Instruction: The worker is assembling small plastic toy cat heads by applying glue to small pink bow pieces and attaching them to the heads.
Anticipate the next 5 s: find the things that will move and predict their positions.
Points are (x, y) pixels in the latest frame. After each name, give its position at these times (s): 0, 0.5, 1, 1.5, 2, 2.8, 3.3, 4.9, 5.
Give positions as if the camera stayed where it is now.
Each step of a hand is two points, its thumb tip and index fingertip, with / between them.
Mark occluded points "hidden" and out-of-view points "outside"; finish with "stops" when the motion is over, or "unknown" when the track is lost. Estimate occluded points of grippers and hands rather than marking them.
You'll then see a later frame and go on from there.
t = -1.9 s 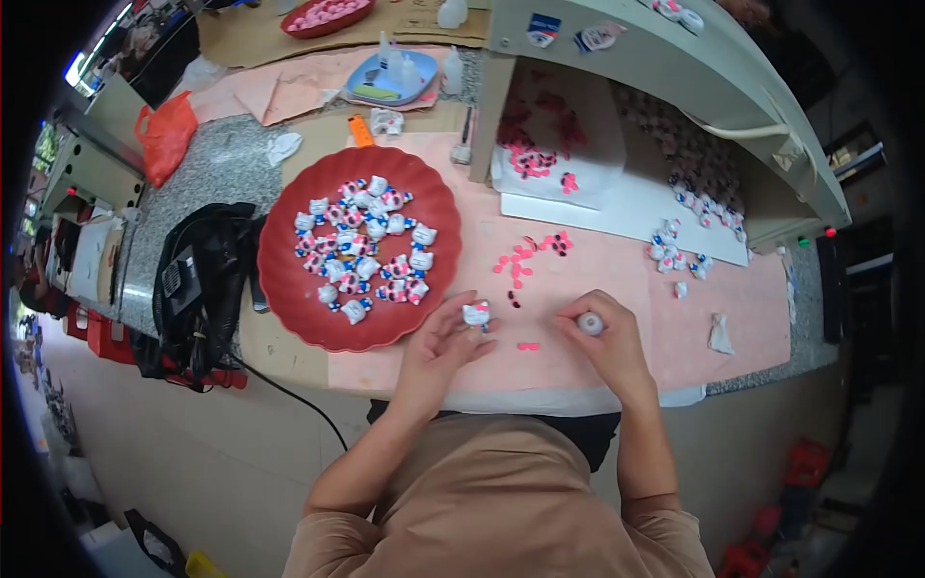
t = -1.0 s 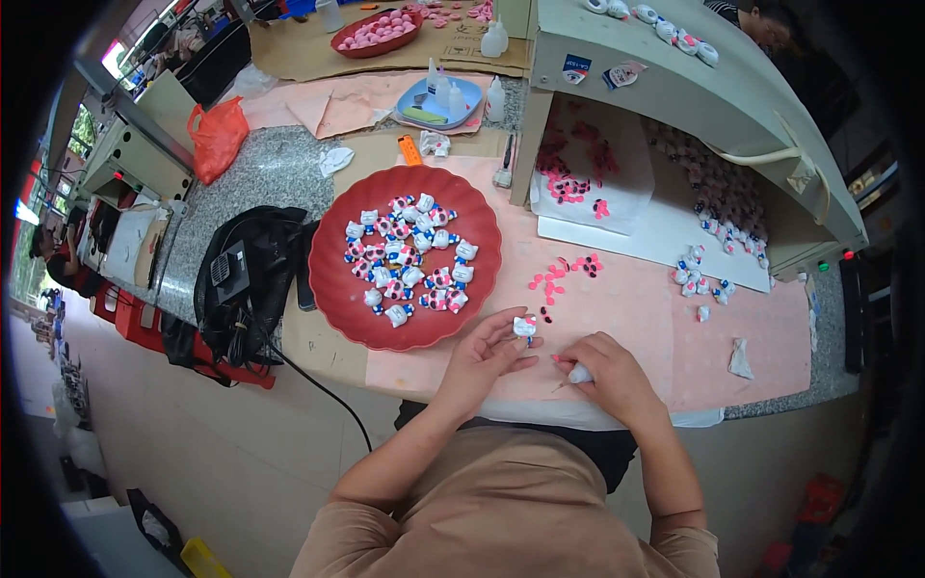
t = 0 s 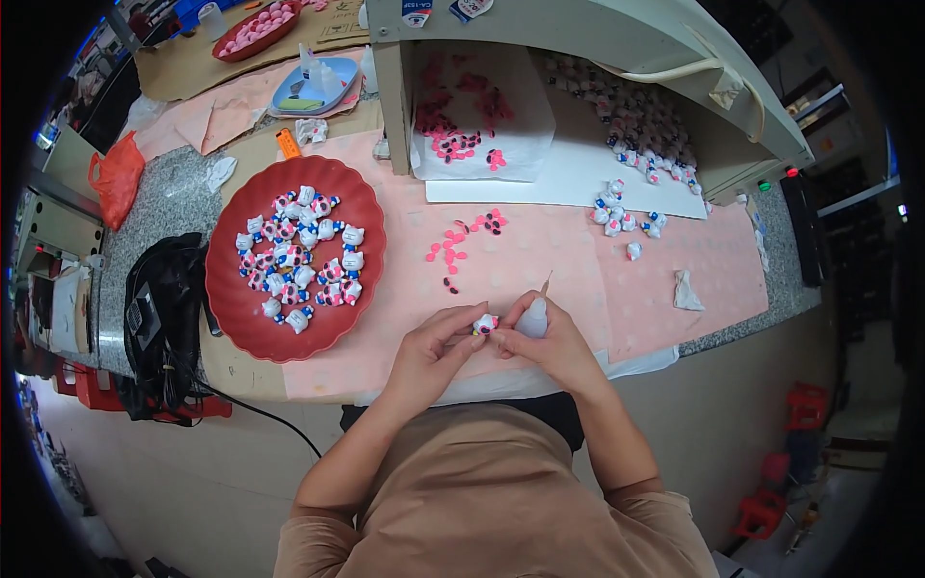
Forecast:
small translucent glue bottle: (533, 318) (527, 328) (517, 326) (694, 300) (671, 313) (543, 315) (527, 323) (691, 303) (710, 315)
white toy cat figure: (484, 325) (482, 323) (467, 331) (371, 282) (279, 233) (481, 317) (485, 324) hidden hidden
crumpled white tissue: (687, 293) (687, 293) (687, 293) (679, 290) (641, 276) (504, 303) (498, 310) (661, 285) (675, 282)
left hand: (477, 342)/(484, 305) (471, 332)/(477, 307) (455, 338)/(461, 316) (279, 274)/(264, 257) (284, 235)/(278, 220) (484, 332)/(480, 295) (481, 338)/(483, 295) (344, 282)/(328, 241) (431, 276)/(431, 236)
right hand: (498, 332)/(510, 325) (491, 340)/(496, 315) (481, 345)/(480, 323) (686, 298)/(690, 286) (646, 293)/(645, 279) (508, 316)/(513, 298) (499, 332)/(512, 310) (680, 294)/(687, 285) (701, 298)/(706, 288)

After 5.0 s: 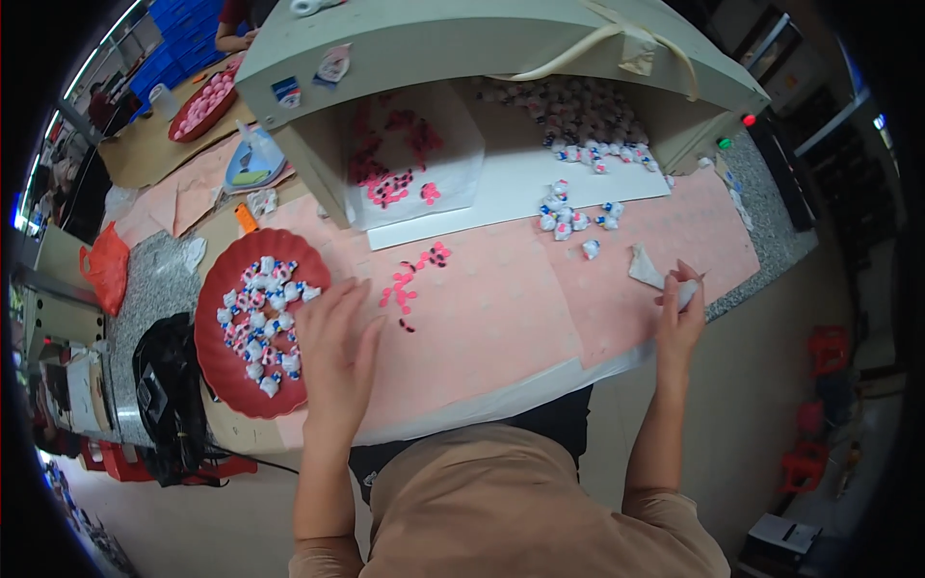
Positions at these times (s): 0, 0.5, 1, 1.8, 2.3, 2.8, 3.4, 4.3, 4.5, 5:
small translucent glue bottle: (685, 293) (616, 307) (481, 340) (487, 346) (483, 348) (479, 352) (486, 349) (486, 347) (472, 312) (436, 292)
white toy cat figure: (548, 223) (544, 227) (434, 327) (413, 331) (418, 335) (419, 336) (418, 336) (415, 336) (386, 346) (391, 347)
left hand: (375, 326)/(364, 290) (544, 239)/(549, 220) (439, 337)/(440, 303) (422, 348)/(410, 313) (426, 353)/(414, 316) (426, 353)/(414, 316) (424, 353)/(413, 323) (420, 354)/(409, 324) (395, 364)/(385, 328) (395, 366)/(386, 328)
right hand: (671, 279)/(676, 266) (590, 313)/(597, 300) (470, 352)/(479, 324) (470, 354)/(487, 328) (462, 358)/(483, 331) (460, 361)/(479, 333) (466, 357)/(484, 332) (466, 355)/(483, 335) (458, 319)/(470, 308) (427, 306)/(424, 291)

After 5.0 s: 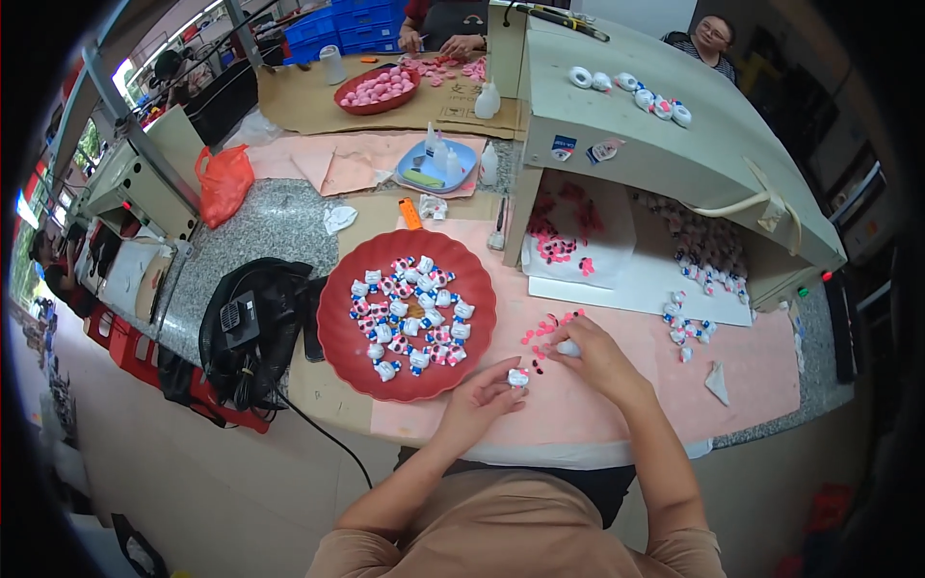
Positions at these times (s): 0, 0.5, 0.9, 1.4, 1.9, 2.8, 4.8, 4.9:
small translucent glue bottle: (568, 347) (624, 384) (603, 397) (599, 393) (591, 399) (693, 396) (602, 402) (601, 403)
white toy cat figure: (517, 377) (558, 382) (556, 384) (558, 392) (556, 396) hidden hidden hidden
tiny pink plastic piece: hidden (588, 376) (562, 391) (558, 396) hidden hidden hidden hidden
left hand: (516, 394)/(517, 360) (554, 397)/(557, 365) (552, 402)/(557, 367) (552, 407)/(562, 374) (547, 403)/(557, 382) (676, 343)/(682, 329) (548, 395)/(551, 360) (549, 396)/(552, 360)
right hand: (556, 355)/(559, 342) (595, 377)/(596, 375) (575, 397)/(572, 392) (569, 398)/(576, 397) (558, 405)/(565, 393) (677, 391)/(684, 381) (586, 403)/(606, 390) (585, 403)/(604, 390)

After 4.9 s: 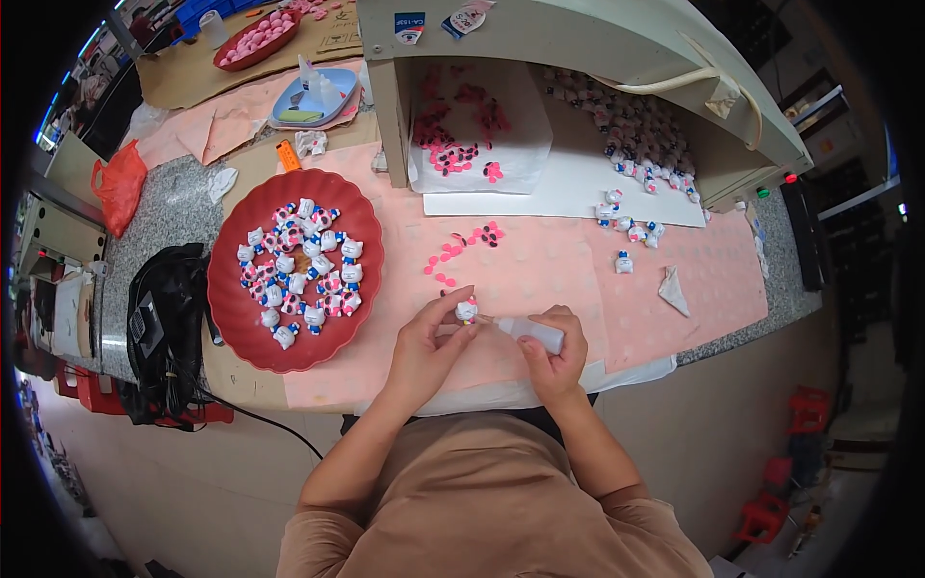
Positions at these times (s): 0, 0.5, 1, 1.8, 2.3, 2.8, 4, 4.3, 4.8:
small translucent glue bottle: (533, 334) (536, 333) (536, 334) (537, 335) (532, 264) (543, 279) (526, 324) (525, 326) (546, 299)
white toy cat figure: (465, 311) (466, 311) (467, 312) (464, 311) (435, 312) (451, 316) (485, 325) (483, 330) hidden
left hand: (472, 331)/(469, 289) (472, 330)/(470, 291) (472, 331)/(469, 295) (470, 331)/(465, 295) (446, 333)/(439, 299) (454, 339)/(450, 298) (475, 337)/(487, 309) (472, 341)/(484, 319) (301, 284)/(273, 235)
right hand: (514, 336)/(535, 318) (518, 334)/(538, 322) (516, 335)/(537, 322) (519, 335)/(538, 325) (517, 267)/(533, 251) (510, 286)/(509, 281) (489, 340)/(496, 321) (486, 343)/(492, 329) (515, 297)/(510, 289)

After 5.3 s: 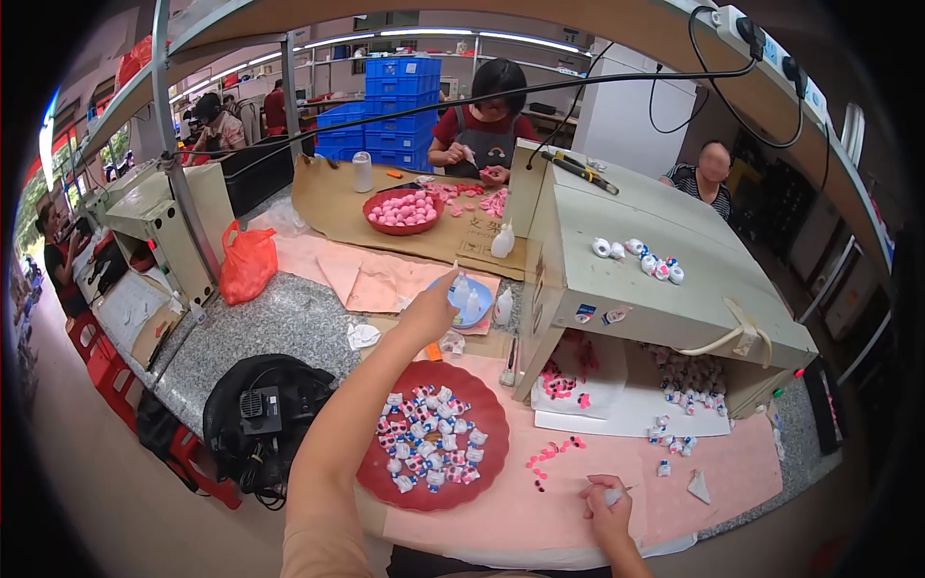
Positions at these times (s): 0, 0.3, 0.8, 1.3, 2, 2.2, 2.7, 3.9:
small translucent glue bottle: (613, 496) (605, 500) (707, 499) (655, 514) (621, 503) (590, 511) (577, 515) (572, 532)
crumpled white tissue: (698, 487) (698, 487) (699, 480) (630, 501) (573, 486) (560, 484) (568, 491) (537, 484)
left hand: (457, 310)/(457, 274) (472, 359)/(475, 352) (504, 538)/(508, 533) (631, 517)/(640, 500) (565, 481)/(570, 462) (551, 481)/(559, 467) (555, 493)/(565, 479) (522, 477)/(544, 472)
right hand: (593, 488)/(593, 480) (583, 494)/(585, 485) (691, 491)/(696, 487) (641, 514)/(644, 507) (613, 510)/(616, 493) (580, 519)/(584, 501) (565, 524)/(569, 507) (575, 534)/(549, 533)

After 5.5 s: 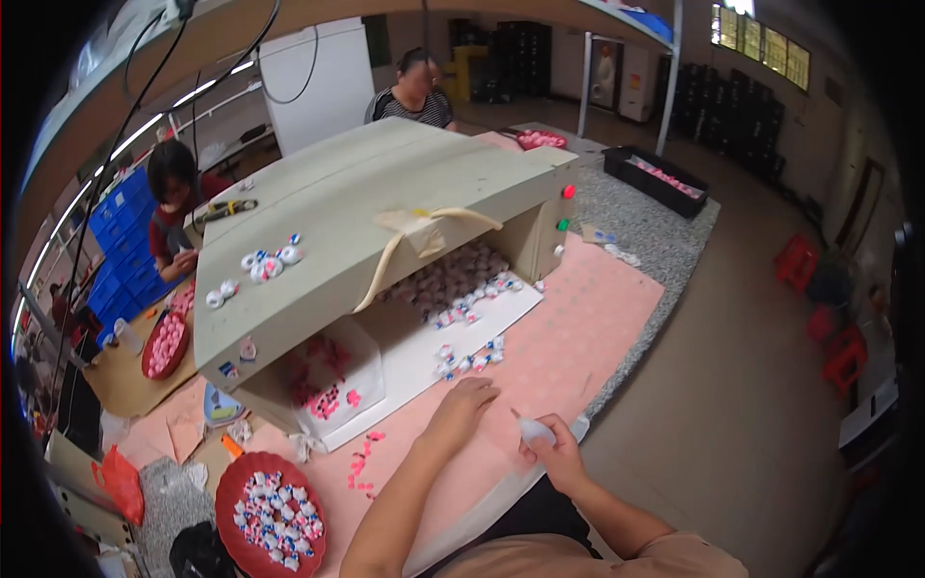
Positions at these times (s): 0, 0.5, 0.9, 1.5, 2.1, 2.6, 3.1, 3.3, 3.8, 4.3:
small translucent glue bottle: (536, 432) (487, 416) (474, 431) (453, 470) (458, 481) stops
white toy cat figure: hidden (402, 462) (398, 470) (393, 481) (406, 488) stops
left hand: (489, 408)/(495, 384) (391, 457)/(394, 442) (421, 484)/(404, 461) (408, 492)/(388, 468) (419, 498)/(402, 474) stops
right hand: (530, 437)/(531, 429) (486, 415)/(480, 418) (475, 427)/(469, 432) (445, 473)/(450, 463) (450, 487)/(454, 471) stops

